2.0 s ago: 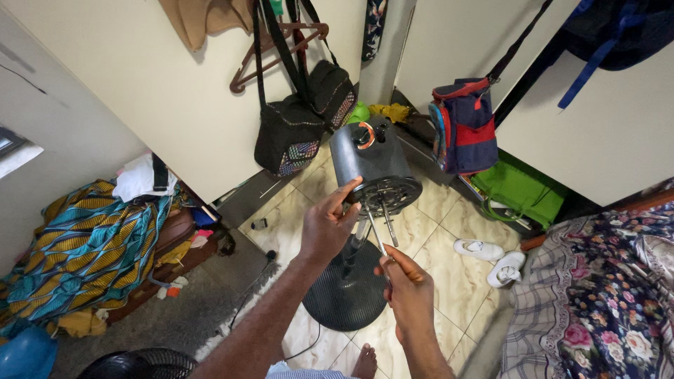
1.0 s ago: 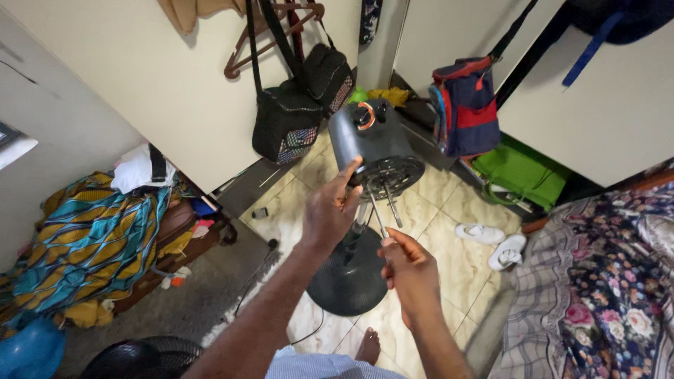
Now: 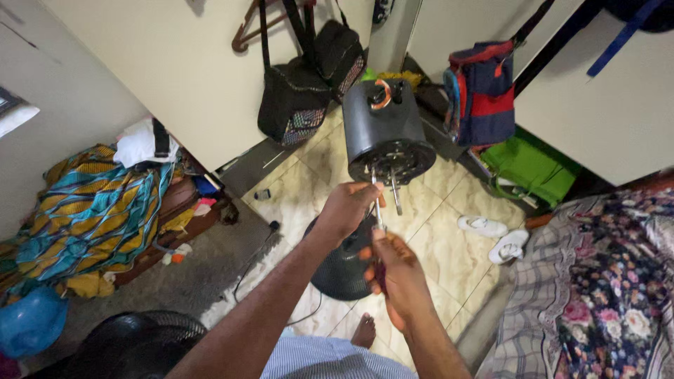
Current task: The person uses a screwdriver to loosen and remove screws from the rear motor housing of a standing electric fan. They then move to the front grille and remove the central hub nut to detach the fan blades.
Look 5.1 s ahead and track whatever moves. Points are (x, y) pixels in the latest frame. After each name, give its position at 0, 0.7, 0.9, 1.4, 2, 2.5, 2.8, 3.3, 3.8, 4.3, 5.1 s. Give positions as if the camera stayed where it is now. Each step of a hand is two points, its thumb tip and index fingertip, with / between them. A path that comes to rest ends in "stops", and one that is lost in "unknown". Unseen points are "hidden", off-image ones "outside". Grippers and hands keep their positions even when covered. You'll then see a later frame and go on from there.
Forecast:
purple-handled screwdriver: (380, 230) (376, 230) (371, 226) (373, 224) (386, 229) (379, 228) (385, 228) (390, 229) (395, 232) stops
left hand: (381, 187)/(381, 208) (378, 187)/(374, 199) (369, 181)/(372, 197) (379, 181)/(373, 200) (380, 181)/(384, 195) (377, 182)/(380, 193) (376, 177)/(384, 191) (383, 173)/(393, 181) (377, 172)/(386, 181) (370, 175)/(377, 177) (369, 171)/(377, 177)
right hand: (383, 234)/(371, 241) (365, 241)/(369, 237) (384, 238)/(360, 232) (369, 244)/(370, 238) (396, 242)/(384, 238) (377, 246)/(382, 235) (385, 237)/(380, 234) (404, 233)/(380, 237) (409, 228)/(388, 225) (402, 236)/(397, 224) (411, 237)/(395, 235)

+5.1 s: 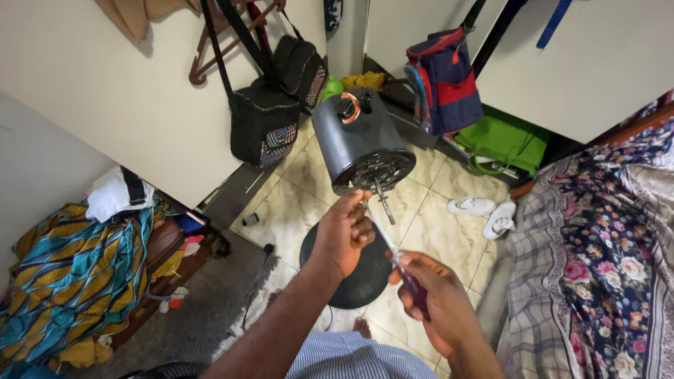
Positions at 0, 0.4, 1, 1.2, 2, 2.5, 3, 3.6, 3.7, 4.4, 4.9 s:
purple-handled screwdriver: (394, 254) (413, 246) (403, 227) (405, 226) (407, 226) (408, 225) (408, 224) (404, 228) (403, 227) (402, 227) (393, 237)
left hand: (355, 196)/(364, 201) (341, 196)/(348, 208) (367, 178)/(353, 143) (365, 175)/(362, 149) (368, 173)/(368, 155) (369, 173)/(369, 154) (370, 173)/(369, 155) (364, 175)/(365, 158) (365, 174)/(367, 157) (394, 198)/(385, 212) (386, 196)/(390, 217)
right hand: (408, 261)/(391, 260) (426, 257)/(412, 242) (409, 234)/(401, 223) (411, 235)/(404, 222) (414, 234)/(406, 220) (414, 233)/(406, 220) (415, 232)/(407, 218) (421, 229)/(393, 221) (417, 224)/(396, 221) (397, 244)/(409, 222) (408, 239)/(395, 239)

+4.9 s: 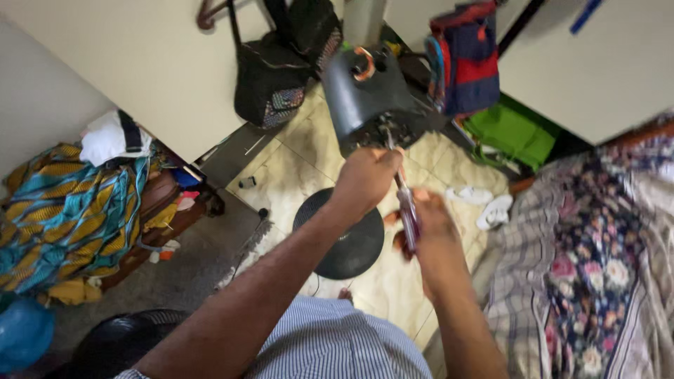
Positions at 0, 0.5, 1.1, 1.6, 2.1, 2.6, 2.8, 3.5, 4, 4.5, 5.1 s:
purple-handled screwdriver: (402, 194) (409, 206) (405, 203) (413, 191) (417, 189) (418, 182) (418, 180) (420, 181) (410, 189) (406, 184) (404, 211)
left hand: (399, 152)/(400, 175) (399, 154)/(406, 175) (400, 149)/(407, 170) (402, 140)/(408, 157) (402, 134)/(412, 147) (400, 136)/(406, 144) (394, 134)/(406, 138) (390, 132)/(399, 134) (384, 128)/(393, 133) (384, 128)/(387, 134) (365, 144)/(372, 155)
right hand: (419, 196)/(404, 197) (424, 213)/(400, 214) (418, 210)/(381, 213) (411, 208)/(411, 212) (431, 195)/(402, 192) (421, 198)/(434, 185) (425, 195)/(428, 186) (419, 197)/(428, 179) (432, 199)/(410, 185) (404, 203)/(409, 186) (417, 211)/(399, 201)

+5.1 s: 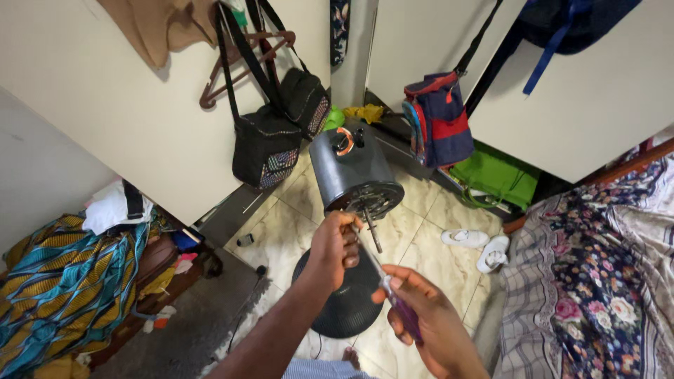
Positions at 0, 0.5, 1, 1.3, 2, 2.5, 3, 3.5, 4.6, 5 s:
purple-handled screwdriver: (385, 282) (389, 289) (394, 292) (415, 270) (395, 265) (392, 267) (389, 264) (390, 258) (383, 263) (383, 263)
left hand: (348, 217)/(355, 227) (340, 218)/(347, 227) (328, 221)/(338, 235) (357, 215)/(366, 220) (364, 218)/(366, 223) (361, 217)/(366, 220) (369, 221)/(372, 227) (378, 219)/(371, 227) (374, 217)/(378, 221) (368, 217)/(374, 219)
right hand: (396, 283)/(381, 272) (400, 291)/(386, 278) (403, 298)/(390, 281) (423, 277)/(415, 261) (398, 268)/(394, 257) (402, 269)/(391, 256) (399, 262)/(383, 257) (386, 268)/(391, 253) (394, 270)/(370, 268) (392, 266)/(372, 270)

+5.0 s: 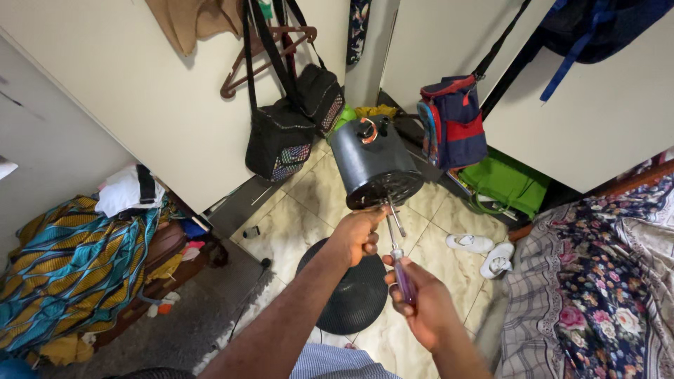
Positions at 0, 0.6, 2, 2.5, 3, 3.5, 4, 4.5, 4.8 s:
left hand: (382, 210)/(388, 212) (378, 203)/(376, 205) (384, 206)/(379, 210) (386, 208)/(390, 208) (386, 212)/(391, 209) (383, 210)/(383, 207) (376, 201)/(376, 207) (375, 207)/(371, 212) (377, 207)/(379, 207)
right hand: (407, 259)/(385, 262) (396, 260)/(391, 254) (411, 262)/(404, 253) (403, 262)/(402, 251) (408, 259)/(394, 257) (408, 257)/(401, 248) (399, 263)/(405, 249) (414, 254)/(403, 256) (410, 257)/(392, 259)

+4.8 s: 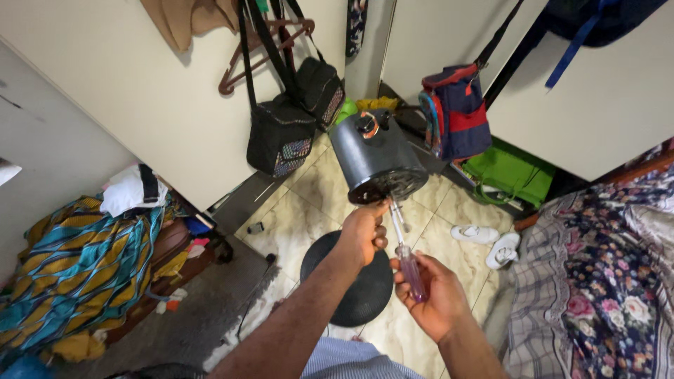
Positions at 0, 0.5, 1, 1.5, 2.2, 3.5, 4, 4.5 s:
purple-handled screwdriver: (403, 251) (402, 253) (405, 253) (409, 253) (407, 254) (405, 272) (413, 275) (413, 275)
left hand: (385, 203)/(387, 204) (390, 207)/(396, 210) (392, 209)/(392, 211) (388, 207)/(392, 207) (383, 205)/(388, 206) (370, 217)/(381, 224) (358, 218)/(368, 227) (353, 219)/(362, 231)
right hand: (419, 254)/(401, 256) (413, 253)/(396, 255) (418, 257)/(407, 256) (429, 254)/(409, 262) (423, 251)/(408, 260) (416, 276)/(407, 274) (424, 282)/(415, 278) (423, 280)/(414, 277)

